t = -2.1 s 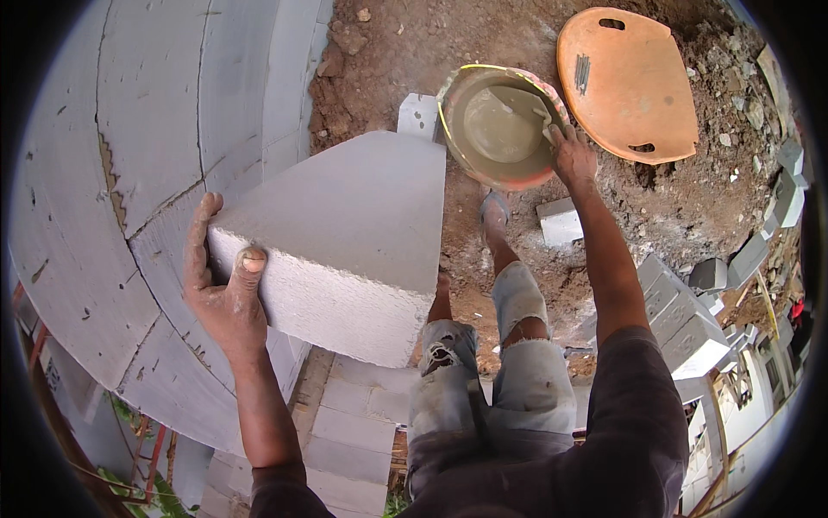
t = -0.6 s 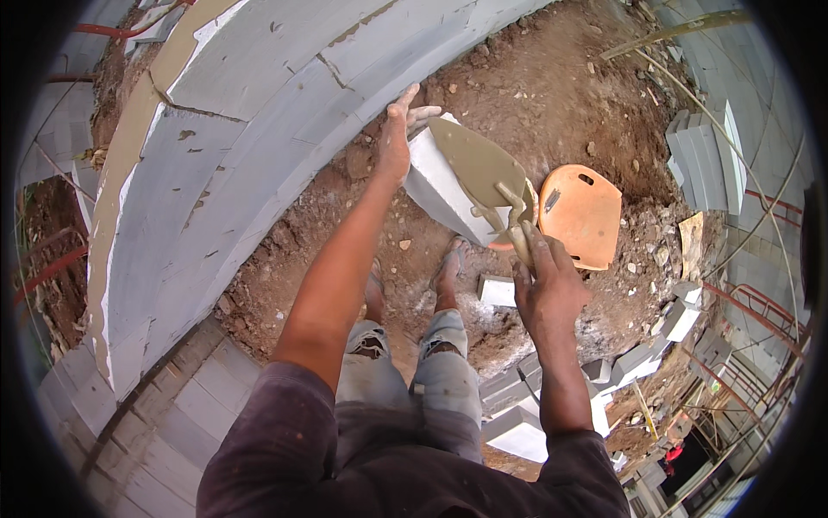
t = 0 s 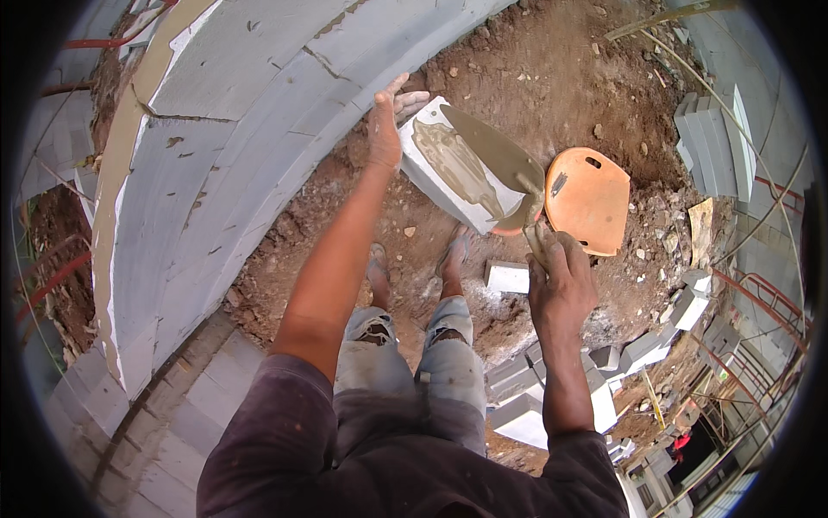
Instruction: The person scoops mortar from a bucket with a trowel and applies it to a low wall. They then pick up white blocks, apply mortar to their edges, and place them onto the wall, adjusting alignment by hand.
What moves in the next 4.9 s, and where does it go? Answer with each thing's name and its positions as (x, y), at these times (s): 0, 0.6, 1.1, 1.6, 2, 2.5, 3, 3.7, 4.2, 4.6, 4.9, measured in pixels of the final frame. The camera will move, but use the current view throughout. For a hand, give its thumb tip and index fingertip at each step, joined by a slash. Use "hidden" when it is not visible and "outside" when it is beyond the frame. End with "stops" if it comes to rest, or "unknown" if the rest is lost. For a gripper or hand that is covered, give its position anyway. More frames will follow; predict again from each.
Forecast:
white concrete block: (455, 168) (438, 183) (455, 179) (237, 302) hidden hidden hidden (72, 354) (93, 356) stops
left hand: (374, 93)/(403, 77) (351, 95)/(397, 85) (396, 122)/(417, 129) (68, 354)/(129, 251) outside/(107, 461) unknown
right hand: (537, 262)/(547, 234) (481, 234)/(505, 206) (452, 230)/(462, 205) (381, 363)/(382, 303) unknown

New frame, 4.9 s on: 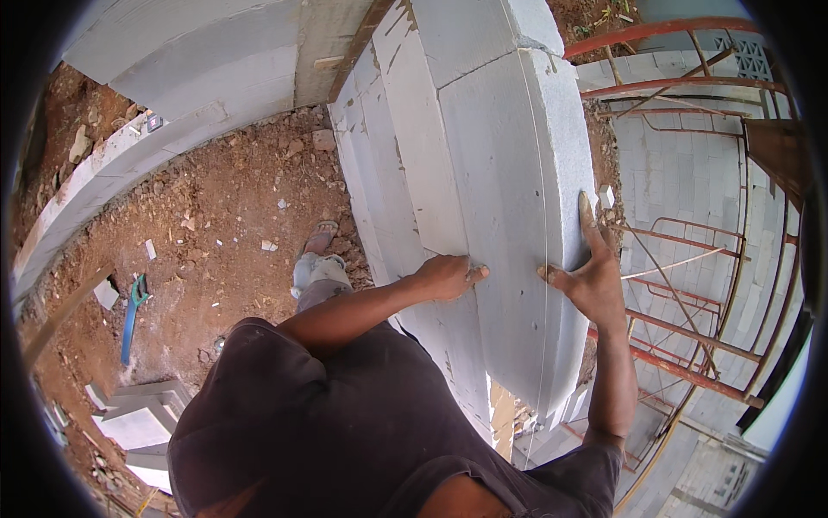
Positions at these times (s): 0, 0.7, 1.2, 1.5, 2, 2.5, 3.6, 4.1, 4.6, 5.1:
white concrete block: (517, 220) (528, 230) (528, 247) (521, 249) (519, 277) (514, 279) (525, 290) (541, 308) (546, 309) (570, 316)
left hand: (487, 272)/(457, 285) (485, 269)/(461, 283) (482, 270)/(463, 285) (457, 206)/(440, 216) (601, 229)/(608, 187) (566, 215)/(581, 181) (565, 233)/(573, 188) (561, 224)/(577, 189) (563, 228)/(582, 193) (562, 232)/(585, 192)
right hand: (545, 276)/(583, 200) (539, 276)/(575, 201) (532, 275)/(576, 205) (540, 463)/(546, 424) (470, 368)/(502, 345) (472, 365)/(504, 339) (537, 382)/(553, 372) (559, 392)/(560, 357) (495, 418)/(495, 400) (570, 353)/(595, 333)

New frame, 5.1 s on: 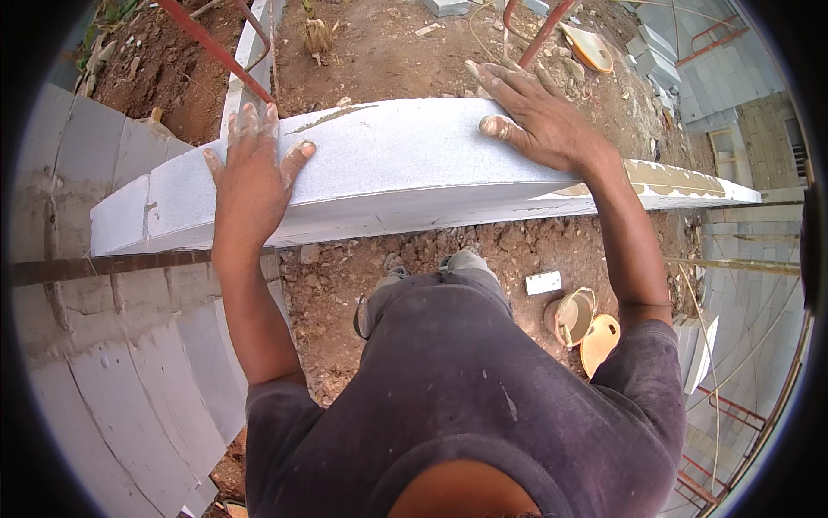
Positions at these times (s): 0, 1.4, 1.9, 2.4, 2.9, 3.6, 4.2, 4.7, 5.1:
white concrete block: (395, 155) (392, 166) (422, 169) (487, 172) stops
white concrete block: hidden hidden (511, 504) (511, 504) (511, 504) (511, 504) (515, 503) (529, 497) (557, 483)
left hand: (304, 147)/(265, 111) (193, 131)/(187, 125) (193, 122)/(192, 117) (498, 262)/(494, 227) (476, 278)/(468, 269) (603, 358)/(600, 353) (514, 469)/(513, 462) (514, 476)/(512, 459) (532, 474)/(524, 455)
right hand: (485, 130)/(485, 63) (695, 228)/(675, 214) (569, 142)/(554, 124) (509, 393)/(508, 392) (511, 391)/(503, 392) (489, 447)/(486, 442) (467, 481)/(467, 472) (474, 483)/(469, 471) (503, 496)/(489, 480)

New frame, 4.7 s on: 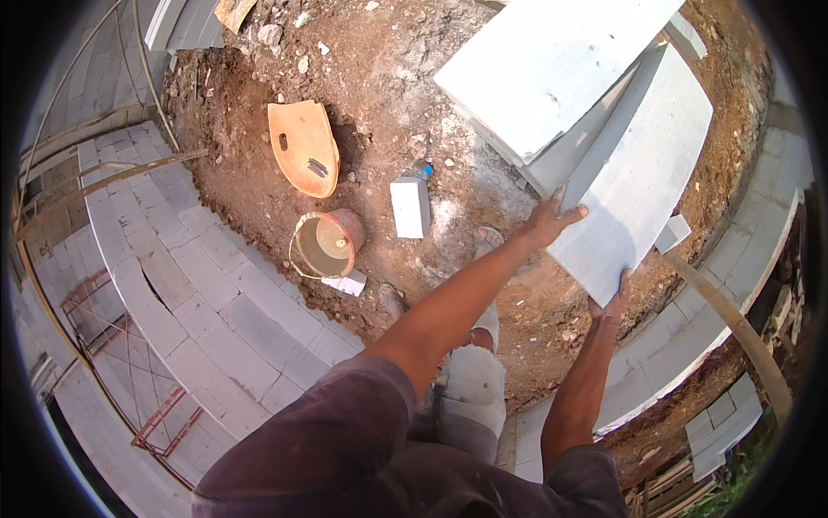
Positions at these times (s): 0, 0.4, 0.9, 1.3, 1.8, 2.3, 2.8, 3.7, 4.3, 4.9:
white concrete block: (634, 175) (482, 379) (279, 426) (256, 398) (243, 383) (250, 354) (195, 394) (217, 414) (212, 407) (289, 325)
mortar trowel: (339, 243) (339, 243) (339, 243) (339, 243) (339, 243) (347, 235) (250, 295) (236, 371) (233, 340) hidden
left hand: (588, 212)/(560, 185) (508, 371)/(500, 324) (330, 393)/(353, 389) (289, 378)/(312, 371) (294, 383)/(299, 381) (256, 377)/(267, 372) (231, 368)/(245, 350) (235, 381)/(239, 354) (235, 379)/(241, 354) (253, 370)/(259, 345)
right hand: (631, 268)/(615, 253) (564, 422)/(560, 388) (367, 395)/(385, 386) (306, 344)/(326, 343) (353, 273)/(355, 262) (366, 237)/(362, 225) (272, 302)/(261, 286) (255, 377)/(242, 370) (261, 355)/(245, 344) (349, 300)/(335, 291)

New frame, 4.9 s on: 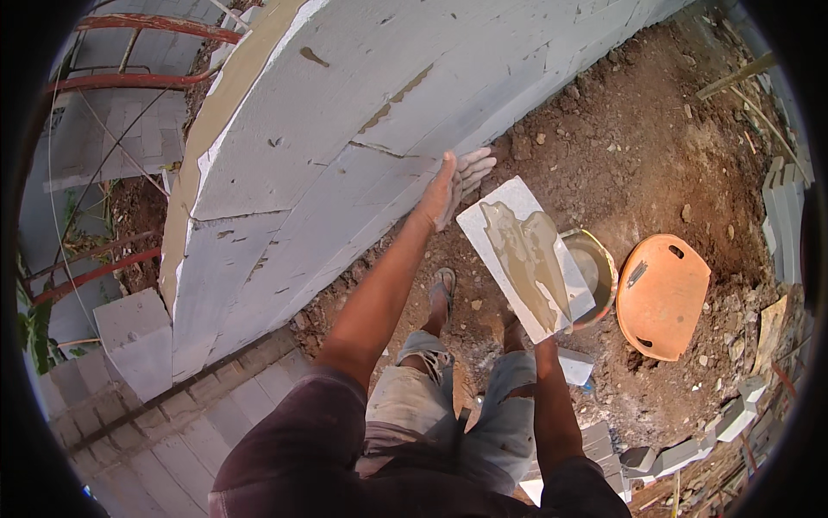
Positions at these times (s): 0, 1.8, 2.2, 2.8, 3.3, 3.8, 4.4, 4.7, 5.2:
white concrete block: (524, 259) hidden hidden hidden (114, 181) (141, 220) (149, 227) (150, 225) (140, 210)

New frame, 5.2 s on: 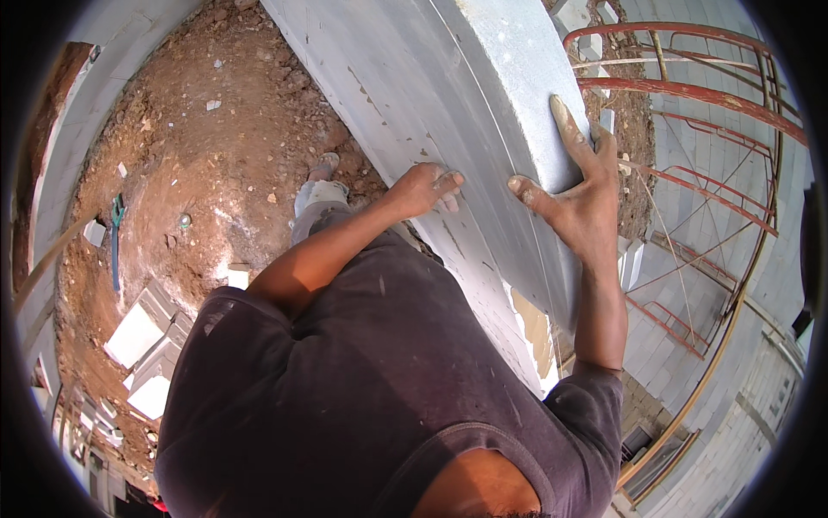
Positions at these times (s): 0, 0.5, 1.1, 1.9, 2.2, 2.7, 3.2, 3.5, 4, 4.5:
white concrete block: (505, 129) (506, 130) (499, 127) (514, 122) (523, 161) (515, 179) (515, 182) (513, 189) (518, 174) (478, 136)
left hand: (464, 179)/(452, 191) (461, 181)/(452, 191) (460, 177)/(451, 189) (438, 152)/(424, 152) (559, 6)/outside (532, 17)/outside (535, 22)/outside (528, 20)/outside (534, 22)/outside (522, 25)/outside
right hand: (512, 193)/(552, 111) (505, 193)/(553, 112) (495, 193)/(552, 114) (599, 268)/(639, 201) (612, 272)/(624, 253) (590, 265)/(591, 261) (589, 269)/(588, 266) (588, 271)/(587, 268) (580, 267)/(621, 237) (597, 278)/(640, 224)

